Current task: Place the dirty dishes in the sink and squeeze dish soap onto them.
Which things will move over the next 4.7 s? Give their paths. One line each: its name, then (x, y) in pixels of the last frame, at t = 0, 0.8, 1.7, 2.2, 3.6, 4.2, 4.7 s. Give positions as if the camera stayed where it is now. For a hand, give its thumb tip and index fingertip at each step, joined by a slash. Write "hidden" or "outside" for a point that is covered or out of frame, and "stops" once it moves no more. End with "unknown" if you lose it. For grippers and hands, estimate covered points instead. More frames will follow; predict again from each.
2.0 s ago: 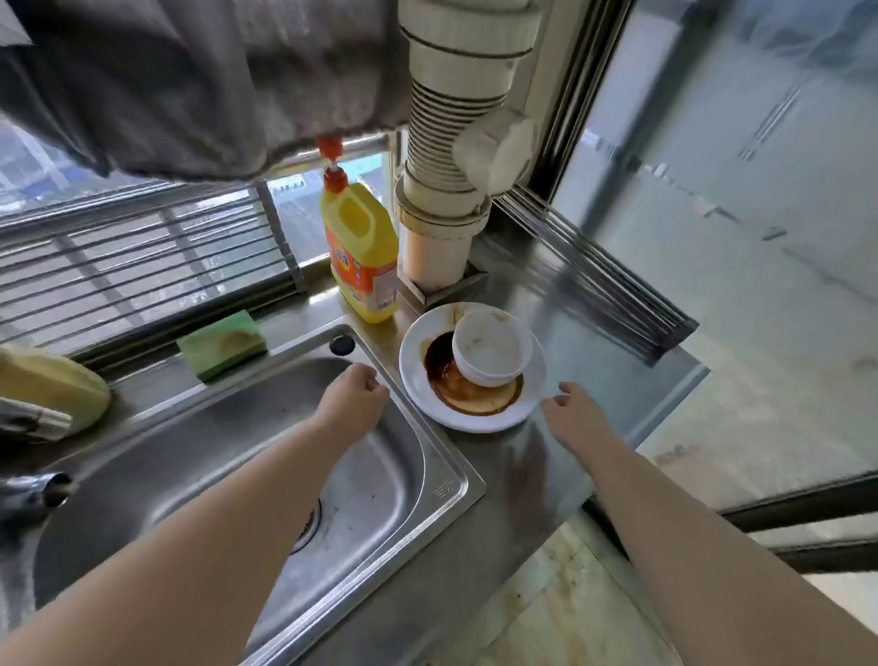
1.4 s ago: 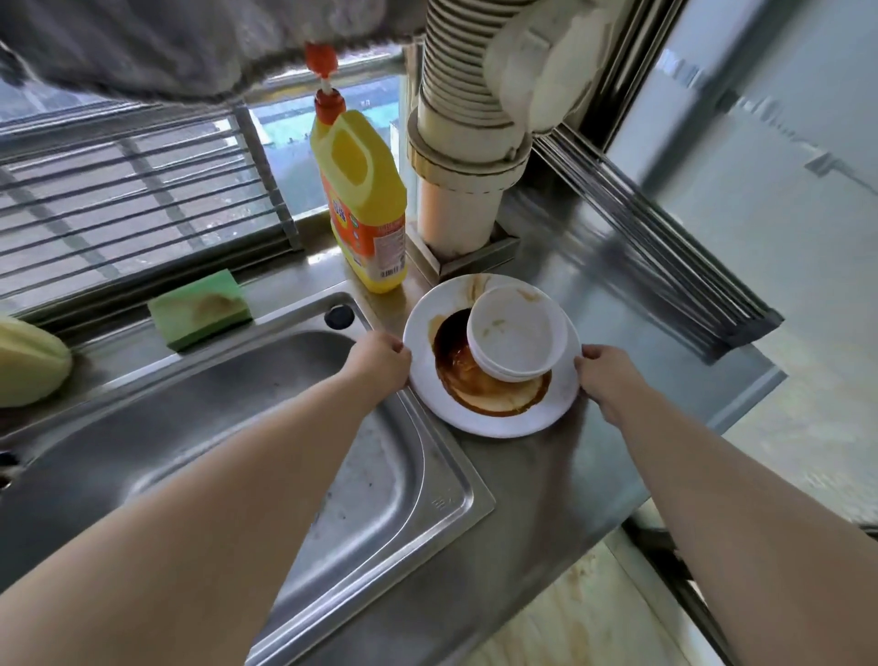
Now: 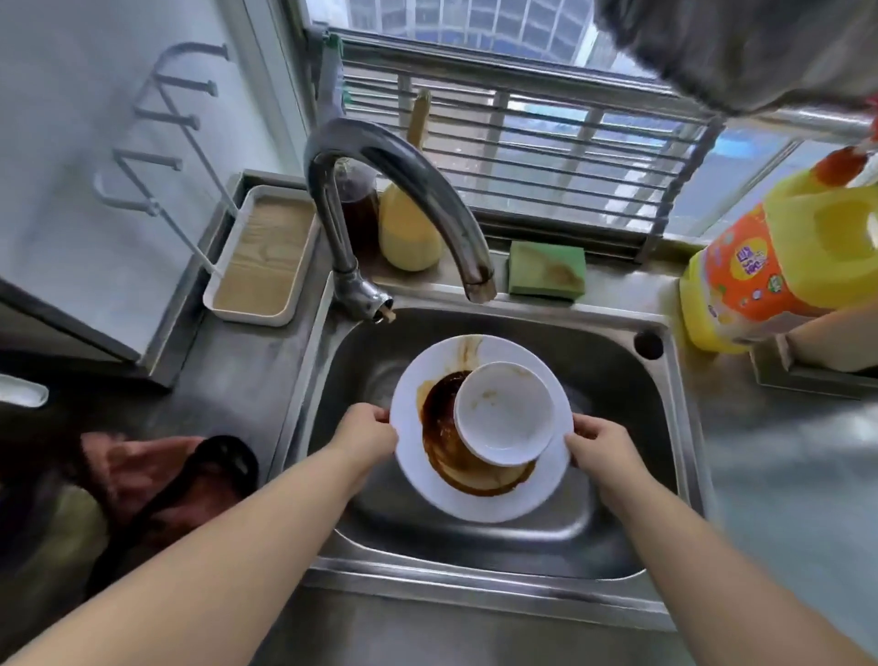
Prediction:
white plate with brown sauce: (480, 428) (470, 446) (474, 452) (467, 463) stops
white bowl: (505, 412) (486, 443) (489, 450) (482, 444) stops
yellow dish soap pump bottle: (775, 268) (775, 268) (775, 268) (775, 268) (593, 492) (595, 517) (597, 524)
left hand: (403, 437)/(412, 428) (407, 443)/(411, 429) (409, 450)/(416, 438) (442, 411)/(448, 391) (491, 407)/(500, 373) (570, 389)/(548, 390) (587, 372)/(587, 418)
right hand: (553, 435)/(545, 427) (535, 466)/(535, 455) (538, 467)/(529, 463) (724, 316)/(739, 289) (632, 441)/(647, 459) (661, 460)/(632, 469) (616, 451)/(623, 487)

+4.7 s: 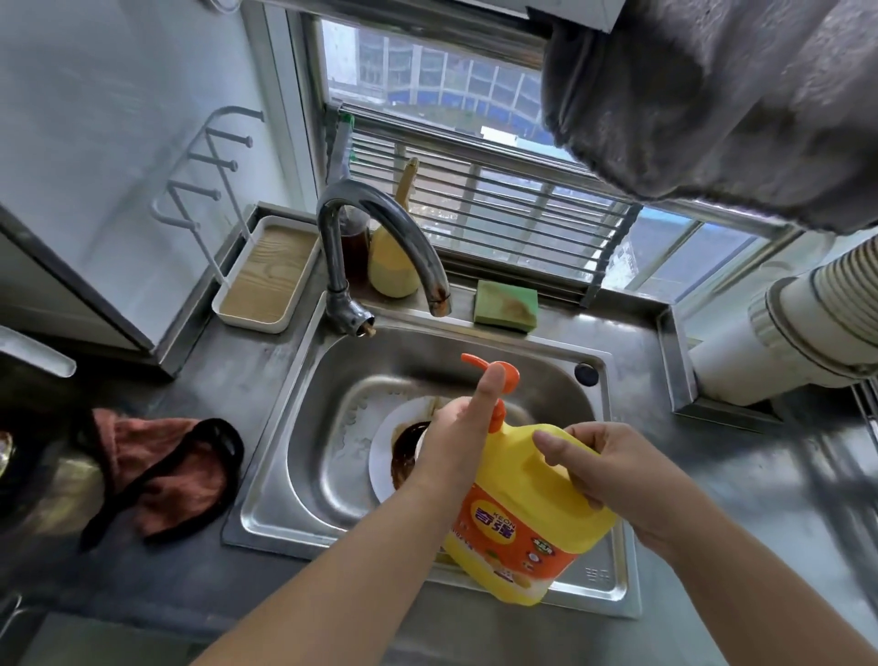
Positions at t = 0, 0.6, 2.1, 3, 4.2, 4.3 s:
yellow dish soap pump bottle: (524, 505) (556, 530) (553, 516) (666, 317) (674, 318) (674, 317)
left hand: (505, 365)/(514, 409) (534, 370)/(540, 410) (546, 364)/(555, 394) (435, 431)/(435, 428) (444, 428)/(451, 427) (442, 423)/(451, 422)
right hand: (528, 428)/(536, 461) (560, 423)/(576, 473) (561, 436)/(573, 454) (703, 255)/(713, 278) (727, 270)/(757, 276) (711, 274)/(749, 246)

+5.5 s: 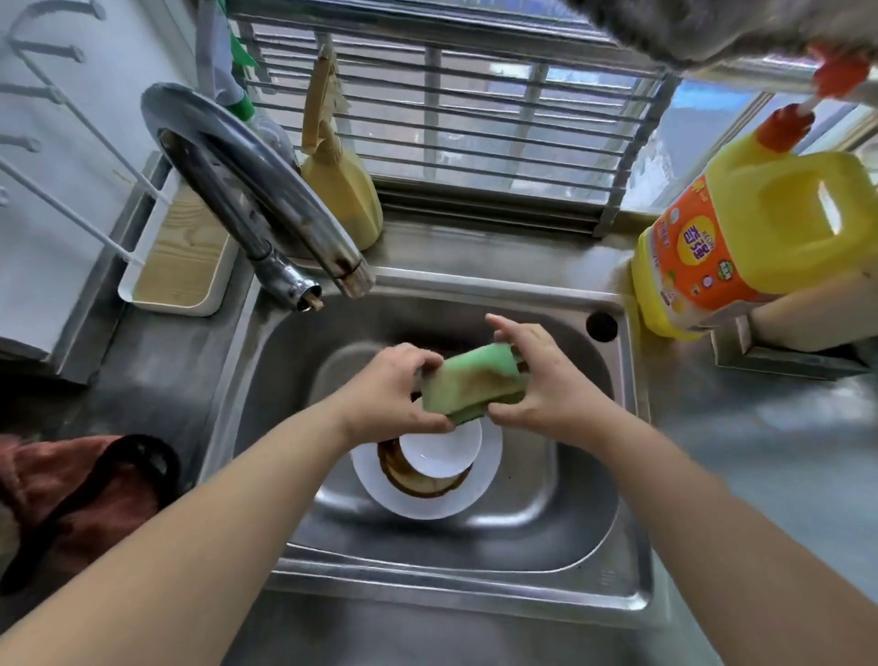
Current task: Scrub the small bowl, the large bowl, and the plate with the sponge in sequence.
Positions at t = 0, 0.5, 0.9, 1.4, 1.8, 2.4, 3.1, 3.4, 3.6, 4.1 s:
white bowl: (440, 438) (440, 438) (440, 438) (432, 439) (439, 442) (412, 423) (397, 422) (404, 402) (411, 414) (425, 402)
green sponge: (473, 382) (485, 432) (492, 454) (496, 461) (503, 467) (478, 443) (429, 424) (400, 434) (432, 410) (410, 435)
left hand: (452, 422)/(445, 354) (389, 433)/(372, 428) (402, 432)/(403, 428) (391, 445)/(396, 438) (397, 423)/(401, 431) (381, 440)/(399, 388) (376, 403)/(393, 359) (389, 380)/(397, 344) (399, 373)/(417, 359) (421, 371)/(432, 350)
right hand: (481, 409)/(483, 313) (471, 428)/(499, 399) (479, 452)/(510, 412) (482, 455)/(511, 417) (491, 459)/(521, 424) (462, 462)/(482, 406) (432, 492)/(433, 464) (383, 446)/(382, 429) (439, 427)/(432, 413) (392, 446)/(388, 418)

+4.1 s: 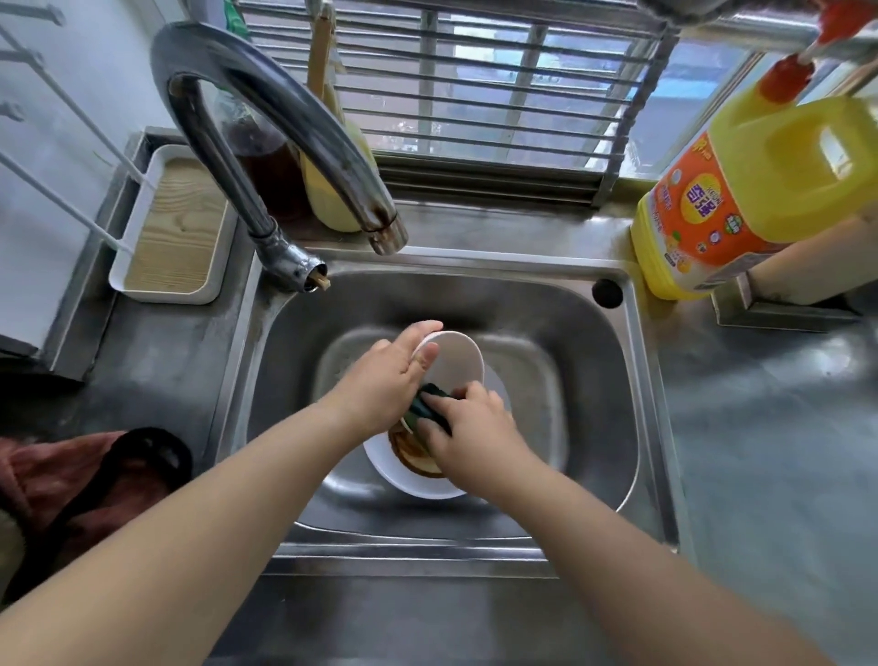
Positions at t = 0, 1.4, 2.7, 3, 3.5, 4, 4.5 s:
white bowl: (446, 372) (454, 379) (462, 348) (442, 388) (450, 366) (448, 363) (455, 356)
green sponge: (429, 409) (471, 375) (460, 390) (465, 397) (437, 405) (471, 367) (445, 398)
left hand: (442, 341)/(447, 323) (440, 383)/(435, 319) (452, 369)/(443, 311) (412, 382)/(455, 332) (446, 346)/(446, 318) (447, 308)/(467, 312) (435, 356)/(439, 307)
right hand: (414, 421)/(405, 395) (455, 396)/(458, 341) (449, 410)/(446, 348) (485, 411)/(455, 396) (422, 423)/(403, 386) (483, 405)/(453, 364) (422, 408)/(425, 352)

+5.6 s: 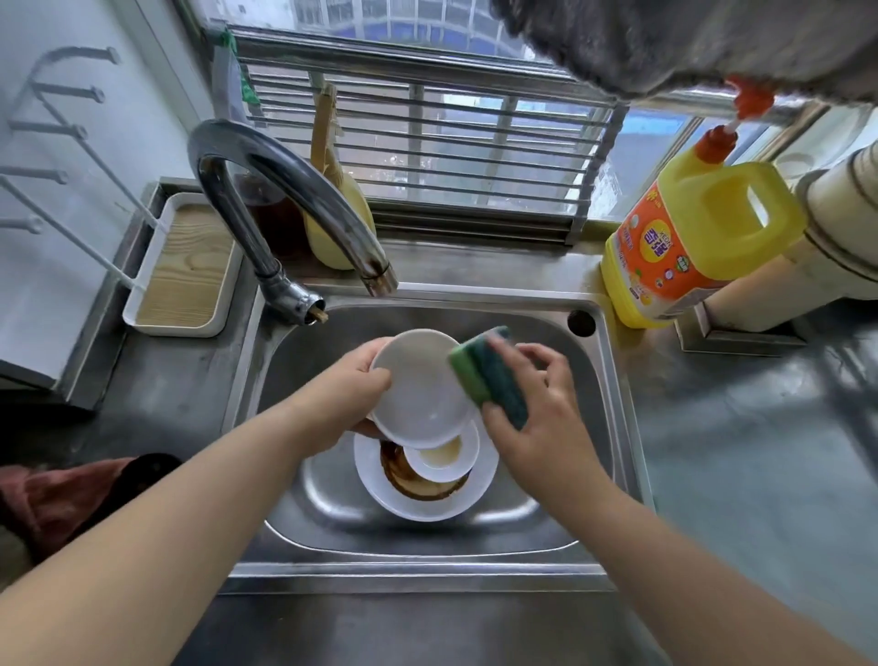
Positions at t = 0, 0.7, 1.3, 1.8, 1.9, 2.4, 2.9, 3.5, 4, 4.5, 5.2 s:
white bowl: (421, 389) (425, 403) (444, 432) (438, 420) (428, 397) (444, 404) (433, 401) (443, 381) (451, 390) (453, 396) (459, 384)
green sponge: (488, 373) (495, 402) (487, 491) (538, 453) (536, 404) (474, 338) (464, 358) (510, 387) (482, 324) (487, 333) (550, 365)
left hand: (381, 380)/(417, 343) (389, 420)/(406, 375) (433, 389)/(413, 358) (426, 438)/(423, 431) (424, 410)/(421, 406) (431, 406)/(447, 406) (418, 402)/(436, 398) (410, 366)/(429, 368) (452, 399)/(460, 391) (442, 399)/(457, 396) (420, 333)/(469, 360)
right hand: (485, 400)/(486, 335) (485, 396)/(489, 363) (506, 486)/(486, 462) (548, 447)/(495, 390) (533, 411)/(513, 347) (473, 336)/(484, 296) (453, 370)/(461, 316) (508, 368)/(494, 347) (473, 326)/(479, 281) (484, 318)/(480, 296) (557, 363)/(521, 326)

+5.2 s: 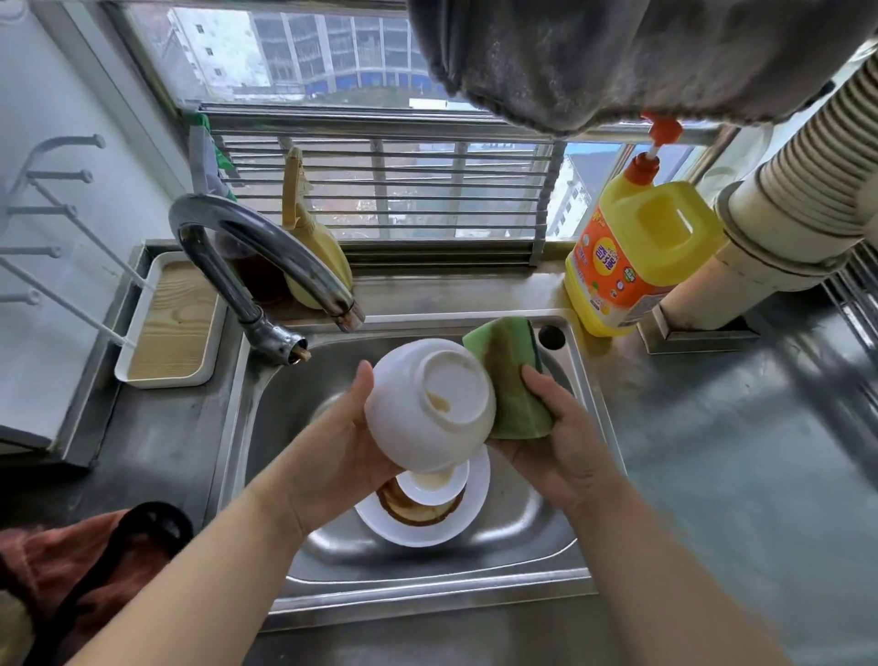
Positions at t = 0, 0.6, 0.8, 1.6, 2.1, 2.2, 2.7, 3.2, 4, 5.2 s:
white bowl: (429, 404) (431, 434) (414, 446) (414, 411) (412, 399) (417, 394) (405, 392) (418, 398) (427, 426) (409, 400)
green sponge: (510, 378) (466, 370) (432, 409) (465, 447) (461, 389) (469, 356) (453, 372) (497, 411) (447, 376) (458, 427)
left hand: (388, 360)/(439, 381) (424, 419)/(430, 424) (420, 421)/(429, 420) (396, 403)/(413, 400) (412, 401)/(425, 391) (410, 397)/(424, 389) (394, 395)/(411, 383) (398, 431)/(418, 401) (436, 422)/(444, 421) (401, 399)/(419, 393)
right hand: (512, 375)/(484, 345) (450, 382)/(449, 329) (416, 443)/(410, 367) (444, 468)/(459, 404) (445, 396)/(459, 341) (465, 359)/(478, 314) (444, 383)/(447, 324) (501, 393)/(452, 392) (429, 407)/(427, 339) (428, 454)/(457, 380)

